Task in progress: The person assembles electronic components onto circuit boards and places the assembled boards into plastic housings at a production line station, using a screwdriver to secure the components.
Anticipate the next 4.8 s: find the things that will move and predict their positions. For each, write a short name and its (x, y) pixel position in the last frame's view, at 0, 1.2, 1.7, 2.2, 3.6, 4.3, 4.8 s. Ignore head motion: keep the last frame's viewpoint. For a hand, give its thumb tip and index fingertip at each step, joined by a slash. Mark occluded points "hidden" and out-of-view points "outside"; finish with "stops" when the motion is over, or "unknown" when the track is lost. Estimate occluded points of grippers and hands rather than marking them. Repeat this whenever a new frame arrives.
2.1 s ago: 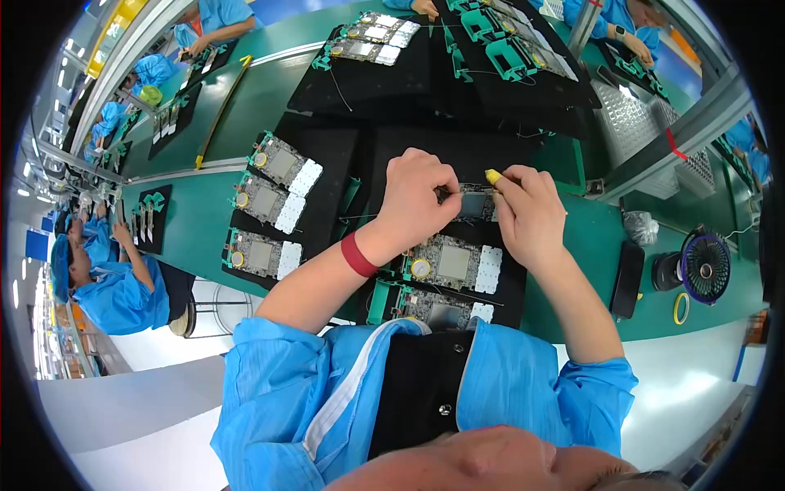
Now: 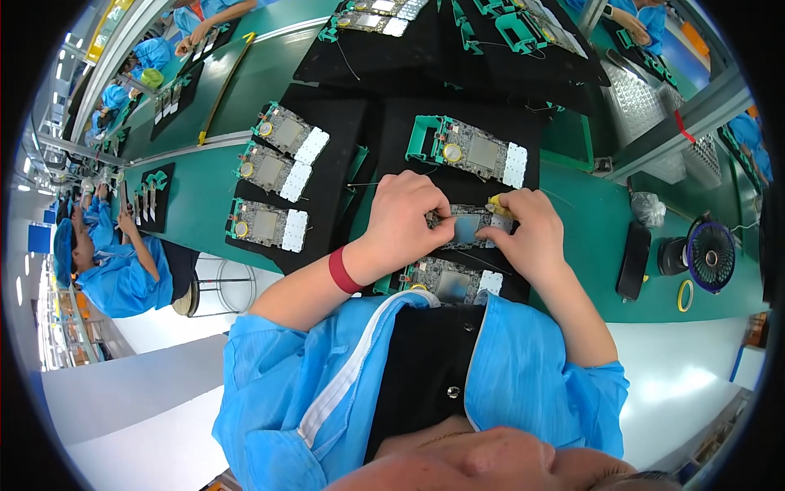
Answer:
circuit board in green housing: (464, 226) (464, 230) (463, 230) (455, 211) stops
circuit board in green housing: (444, 282) (444, 282) (444, 282) (444, 282) (453, 257) stops
thin yellow stick tool: hidden (547, 212) (546, 206) hidden (548, 244) (547, 250) (537, 247)
left hand: (446, 221)/(438, 219) (445, 226)/(441, 225) (445, 224)/(442, 223) (407, 207)/(413, 179) (432, 257)/(428, 256) (432, 256)/(427, 257) (431, 259)/(424, 260)
right hand: (485, 232)/(499, 204) (476, 224)/(478, 214) (476, 227)/(480, 214) (484, 216)/(496, 189) (467, 268)/(481, 243) (470, 263)/(470, 248) (461, 252)/(462, 248)

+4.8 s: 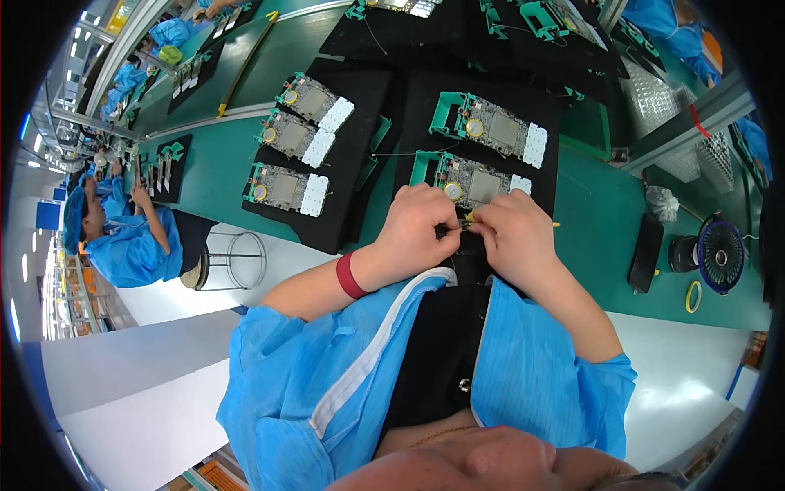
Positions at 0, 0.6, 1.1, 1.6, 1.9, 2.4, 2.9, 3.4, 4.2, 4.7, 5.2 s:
black foam tray: (478, 169) (478, 169) (478, 169) (451, 173) (404, 155) (271, 138) (301, 147) stops
circuit board in green housing: (491, 126) (491, 126) (491, 126) (481, 80) (389, 47) (200, 132) (274, 177) (267, 180) stops
circuit board in green housing: (473, 182) (473, 182) (473, 182) (470, 125) (394, 112) (265, 116) (307, 123) (301, 127) stops
circuit board in green housing: (467, 228) (461, 232) (459, 230) (462, 189) (409, 194) (332, 93) (324, 82) (317, 86) stops
black foam tray: hidden hidden hidden hidden hidden (454, 190) (454, 190) (477, 174) (465, 174) (525, 201) (497, 198)
circuit board in green housing: hidden hidden hidden hidden hidden (479, 234) (479, 234) (481, 241) (460, 225) (483, 203) (489, 130)
circuit board in green housing: hidden hidden hidden hidden hidden hidden (485, 166) (504, 174) (510, 192) (554, 221) (476, 193)
circuit board in green housing: hidden hidden hidden hidden hidden (488, 106) (488, 106) (511, 122) (535, 153) (598, 215) (493, 245)
thin yellow stick tool: (554, 225) (560, 218) (564, 213) (583, 174) (536, 123) (408, 112) (440, 63) hidden hidden hidden hidden
left hand: (449, 230)/(443, 230) (444, 218)/(442, 213) (403, 219)/(396, 183) (362, 160)/(368, 136) (297, 153)/(329, 140) (284, 179)/(270, 152) (291, 268)/(302, 267) (403, 228)/(408, 189) (407, 244)/(423, 242) (435, 178)/(445, 194) (456, 96)/(429, 74)
right hand: (480, 226)/(481, 221) (481, 222)/(481, 212) (541, 218)/(558, 190) (559, 168)/(554, 142) (509, 122)/(500, 99) (381, 129)/(379, 113) (385, 70)/(375, 41) (565, 115)/(564, 108) (557, 134)/(575, 141) (630, 225)/(624, 225) (498, 310)/(501, 306)

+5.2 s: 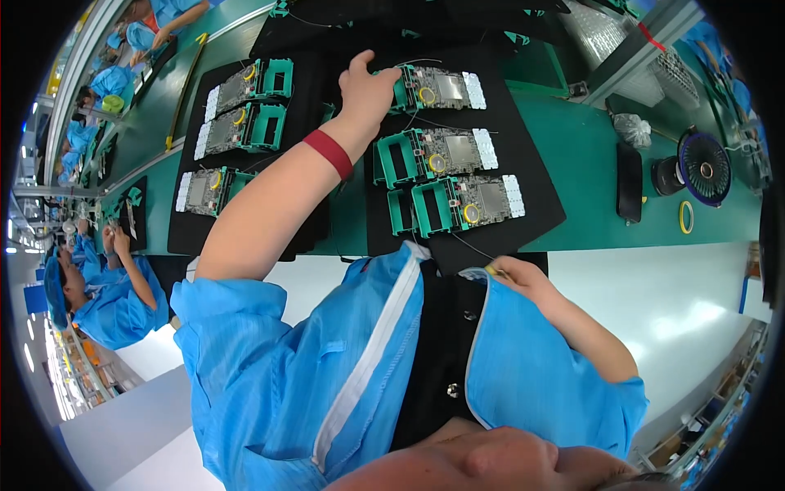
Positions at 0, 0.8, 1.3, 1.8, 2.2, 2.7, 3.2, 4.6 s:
black foam tray: (460, 153) (442, 96) stops
circuit board in green housing: (435, 90) (449, 106) (448, 114) (450, 110) (449, 108) (442, 104) (431, 102) (434, 94)
circuit board in green housing: (437, 153) (435, 135) stops
left hand: (393, 63)/(362, 50) (435, 82)/(432, 82) (429, 104)/(427, 100) (428, 103)/(426, 100) (429, 103)/(427, 100) (419, 96)/(415, 90) (414, 86)/(417, 80) (416, 81)/(415, 81)
right hand: (491, 272)/(493, 268) (463, 118)/(476, 103) (455, 122)/(472, 111) (467, 106)/(471, 88) (458, 106)/(457, 92) (455, 97)/(454, 91) (436, 91)/(441, 81) (453, 76)/(452, 72)

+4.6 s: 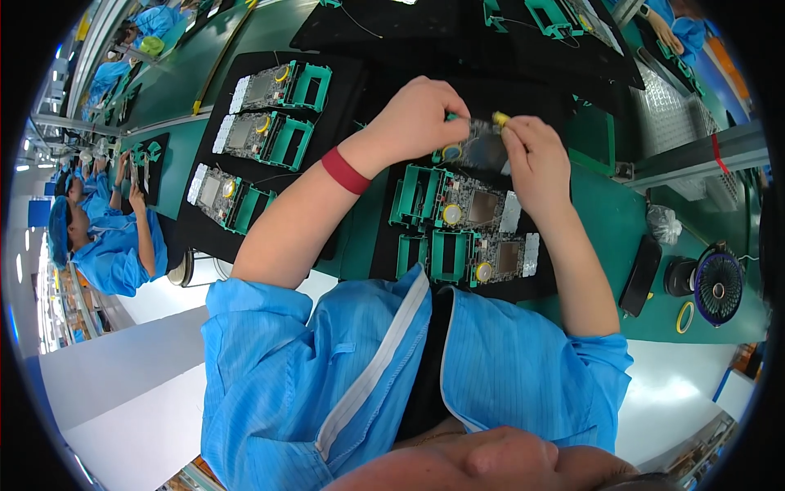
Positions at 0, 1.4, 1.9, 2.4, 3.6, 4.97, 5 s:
circuit board in green housing: (478, 147) (482, 117) stops
circuit board in green housing: (456, 203) (474, 218) (471, 200) (471, 198) (466, 199) stops
left hand: (463, 127)/(462, 123) (465, 188)/(460, 181) (447, 196)/(447, 189) (442, 192)/(440, 190) (444, 193)/(438, 195) (442, 197)/(448, 181) (443, 196)/(448, 181)
right hand: (504, 131)/(504, 123) (494, 225)/(511, 198) (481, 205)/(500, 181) (480, 204)/(499, 179) (479, 197)/(476, 182) (468, 191)/(476, 180) (467, 191)/(476, 180)

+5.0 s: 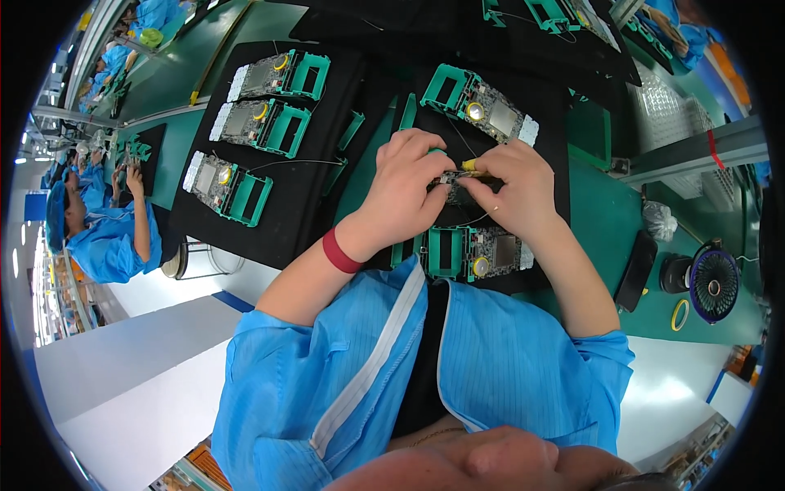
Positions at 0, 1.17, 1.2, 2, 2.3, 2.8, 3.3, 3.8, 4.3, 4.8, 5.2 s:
circuit board in green housing: (459, 187) (458, 189) (458, 189) (466, 166) stops
circuit board in green housing: (481, 253) (481, 253) (481, 253) (484, 250) (478, 237) (480, 236) (480, 237) (478, 240) (478, 240) (470, 240) (461, 243)
thin yellow stick tool: hidden (546, 197) (547, 197) hidden hidden hidden hidden (561, 237) (557, 233) hidden hidden
left hand: (441, 186)/(447, 171) (441, 182)/(445, 172) (441, 182)/(445, 172) (469, 229)/(466, 223) (458, 235)/(458, 232) (458, 230)/(453, 231) (456, 229)/(453, 231) (457, 228)/(453, 230) (460, 228)/(453, 231) (442, 232)/(456, 215) (442, 236)/(452, 225)
right hand: (465, 182)/(474, 171) (468, 186)/(468, 175) (468, 185)/(467, 175) (493, 255)/(520, 234) (480, 244)/(506, 227) (482, 244)/(507, 229) (484, 243)/(506, 229) (487, 232)/(490, 222) (484, 235)/(494, 225) (481, 233)/(490, 218) (465, 234)/(474, 224)

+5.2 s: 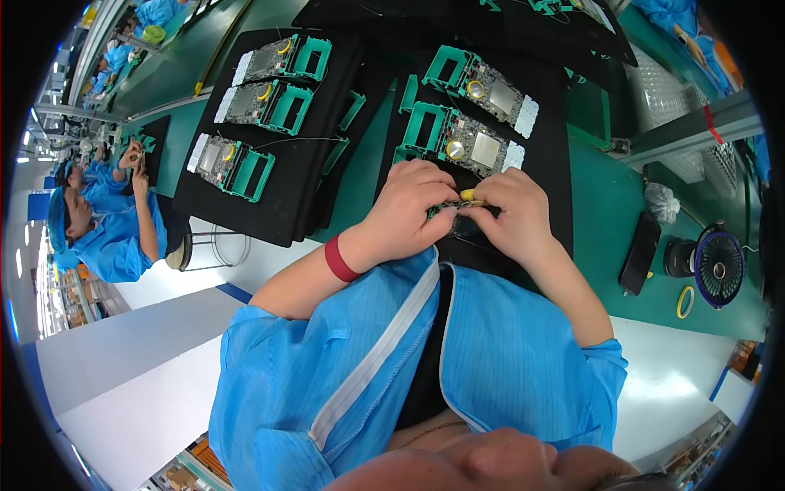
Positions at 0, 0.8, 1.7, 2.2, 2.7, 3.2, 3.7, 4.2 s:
black foam tray: (483, 157) (483, 157) (492, 159) (531, 173) (448, 161) (271, 138) (260, 127) (260, 127)
circuit board in green housing: (482, 88) (482, 88) (481, 89) (530, 89) (459, 28) (276, 54) (260, 53) (260, 53)
circuit board in green housing: (464, 141) (464, 141) (494, 149) (548, 159) (480, 116) (268, 121) (242, 119) (242, 119)
circuit board in green housing: (461, 215) (457, 219) (488, 201) (529, 218) (470, 212) (246, 182) (222, 177) (222, 177)
thin yellow stick tool: hidden (542, 221) (576, 199) (609, 218) (598, 196) (327, 161) (571, 157) (538, 200)
left hand: (443, 212)/(453, 201) (441, 212)/(450, 206) (459, 204)/(443, 141) (449, 197)/(427, 134) (329, 167)/(342, 125) (192, 173)/(187, 140) (184, 340)/(216, 313) (395, 208)/(387, 163)
right hand: (466, 210)/(474, 200) (466, 217)/(465, 202) (567, 194)/(576, 183) (596, 212)/(587, 194) (572, 185)/(569, 167) (300, 160)/(313, 142) (550, 159)/(548, 150) (522, 202)/(556, 174)

